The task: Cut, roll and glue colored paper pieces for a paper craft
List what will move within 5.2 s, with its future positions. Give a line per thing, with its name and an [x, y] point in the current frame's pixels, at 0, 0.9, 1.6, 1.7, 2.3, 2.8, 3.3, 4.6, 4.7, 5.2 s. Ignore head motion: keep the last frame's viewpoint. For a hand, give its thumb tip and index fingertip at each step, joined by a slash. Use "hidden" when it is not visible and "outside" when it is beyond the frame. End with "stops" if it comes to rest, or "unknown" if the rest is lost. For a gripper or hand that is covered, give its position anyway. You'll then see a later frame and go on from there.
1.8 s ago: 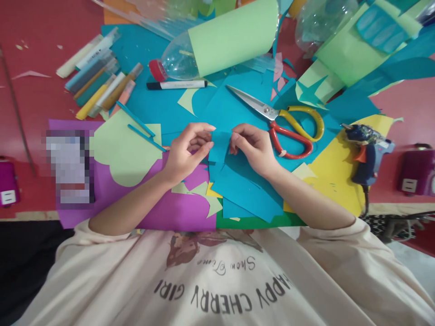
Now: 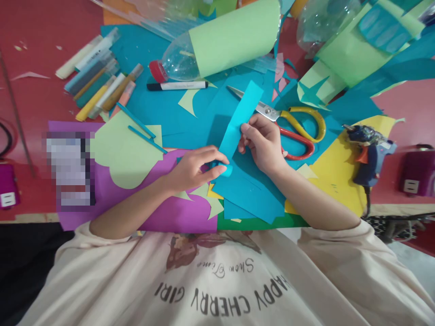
teal paper strip: [235, 129] [220, 148] [213, 157] [212, 157] [215, 159] [216, 163] [218, 165] stops
scissors with red and yellow handles: [273, 115] [273, 115] [273, 115] [273, 115] [294, 132] [284, 168] [267, 170] [269, 171] stops
left hand: [228, 167]/[227, 169] [218, 155]/[228, 141] [210, 157]/[222, 143] [209, 156]/[221, 143] [210, 159]/[220, 136] [213, 167]/[221, 138] [214, 171]/[228, 145] [213, 172]/[227, 148] stops
right hand: [242, 125]/[247, 135] [236, 138]/[232, 138] [291, 145]/[291, 112] [292, 142]/[286, 110] [288, 145]/[292, 130] [279, 186]/[283, 166] [263, 186]/[263, 163] [263, 188]/[261, 164] [264, 190]/[261, 165] [268, 190]/[263, 167]

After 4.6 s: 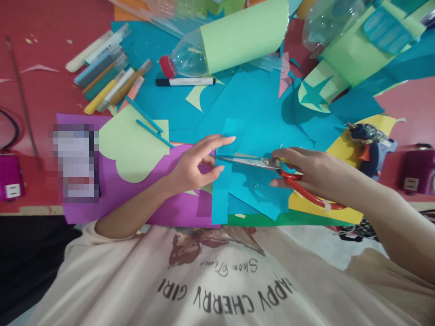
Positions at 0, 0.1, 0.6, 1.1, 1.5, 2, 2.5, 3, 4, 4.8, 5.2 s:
teal paper strip: [225, 161] [225, 161] [224, 162] [224, 163] [213, 147] [213, 143] [197, 108] [191, 95] [211, 126] [215, 128] [217, 128]
short teal paper piece: hidden hidden hidden hidden hidden hidden [218, 169] [223, 159] [230, 140] hidden hidden
scissors with red and yellow handles: [275, 165] [275, 165] [276, 166] [276, 165] [291, 127] [286, 127] stops
left hand: [219, 166]/[234, 141] [220, 166]/[236, 141] [220, 166]/[235, 142] [220, 166]/[235, 140] [214, 149]/[217, 119] [215, 146]/[215, 116] [207, 138]/[201, 106] [194, 130]/[191, 97] [207, 142]/[216, 134] [212, 145]/[219, 134] [211, 147]/[222, 134]
right hand: [269, 182]/[265, 160] [270, 184]/[265, 161] [274, 184]/[268, 163] [275, 181]/[269, 161] [287, 144]/[289, 130] [266, 149]/[264, 146] [216, 165]/[208, 160] unknown

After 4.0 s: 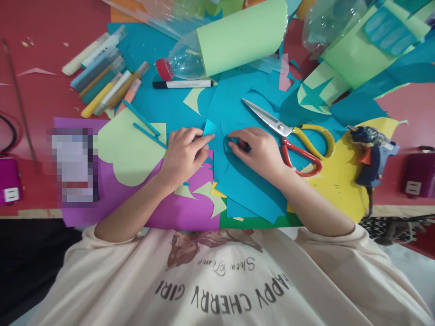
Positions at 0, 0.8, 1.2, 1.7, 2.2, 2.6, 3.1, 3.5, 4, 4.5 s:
left hand: [205, 145]/[214, 137] [210, 148]/[218, 136] [209, 150]/[221, 137] [211, 148]/[218, 133] [212, 150]/[220, 134] [213, 149]/[220, 135] [214, 149]/[220, 135] [214, 149]/[221, 136] [215, 152]/[221, 139] [214, 153]/[221, 138]
right hand: [230, 142]/[225, 140] [226, 147]/[218, 136] [225, 147]/[217, 135] [224, 146]/[217, 134] [222, 147]/[216, 132] [220, 149]/[216, 132] stops

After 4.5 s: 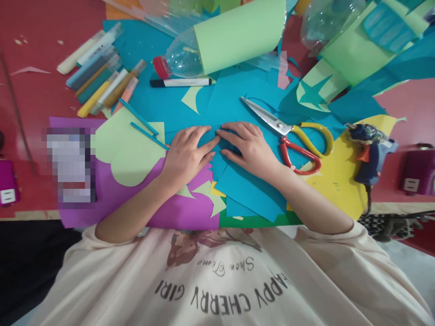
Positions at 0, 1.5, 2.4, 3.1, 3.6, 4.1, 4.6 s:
left hand: [212, 152]/[219, 137] [213, 154]/[221, 149] stops
right hand: [220, 150]/[215, 134] [225, 150]/[214, 135] [229, 150]/[218, 134] [229, 150]/[219, 134] [229, 150]/[219, 133] [229, 150]/[218, 134] [222, 116]/[211, 116]

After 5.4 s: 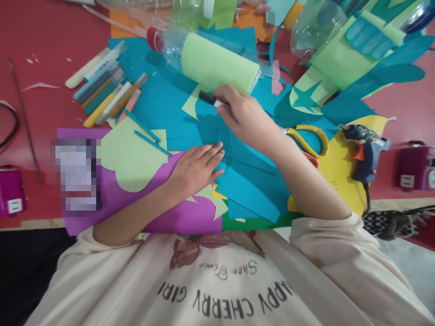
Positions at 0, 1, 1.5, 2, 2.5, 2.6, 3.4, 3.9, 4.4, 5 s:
white marker with black tip: [220, 104] [236, 120] [229, 105] [246, 110] [275, 88] [267, 129] [237, 146] [240, 140] [236, 140] [256, 142]
black marker cap: [207, 97] [228, 118] [221, 103] stops
red-capped bottle wrapped in green paper: [206, 59] [237, 66] [223, 26] [218, 38] stops
left hand: [222, 168]/[222, 152] [221, 176]/[229, 156] [223, 175]/[228, 156] [222, 175]/[228, 156] [221, 175]/[228, 156] [220, 173]/[228, 156] [212, 158]/[223, 152] [213, 156]/[224, 151] [212, 158]/[222, 152] [213, 161]/[224, 153]
right hand: [219, 106]/[209, 102] [230, 121]/[228, 122] [225, 113]/[221, 110] [232, 117]/[238, 101] [260, 105]/[237, 116] [245, 125]/[241, 124] [224, 155]/[219, 143] [225, 154]/[222, 137] [222, 154]/[219, 135] [228, 135]/[231, 132]

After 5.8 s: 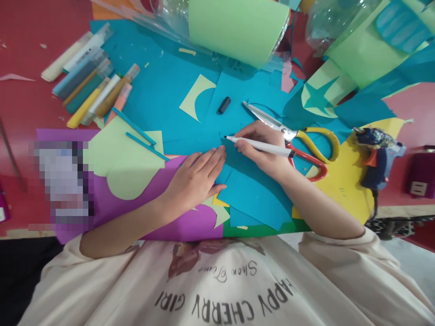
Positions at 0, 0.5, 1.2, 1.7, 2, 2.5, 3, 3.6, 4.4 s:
white marker with black tip: [260, 146] [255, 147] [256, 145] [259, 144] [256, 146] [257, 144] [262, 143] [265, 143] [271, 142]
right hand: [235, 141]/[234, 142] [231, 145]/[228, 146] [231, 142]/[230, 143] [233, 139]/[233, 142] [230, 143]/[229, 144] [233, 138]/[235, 143] [236, 136]/[237, 141] [239, 134]/[244, 142] [246, 135]/[248, 143]

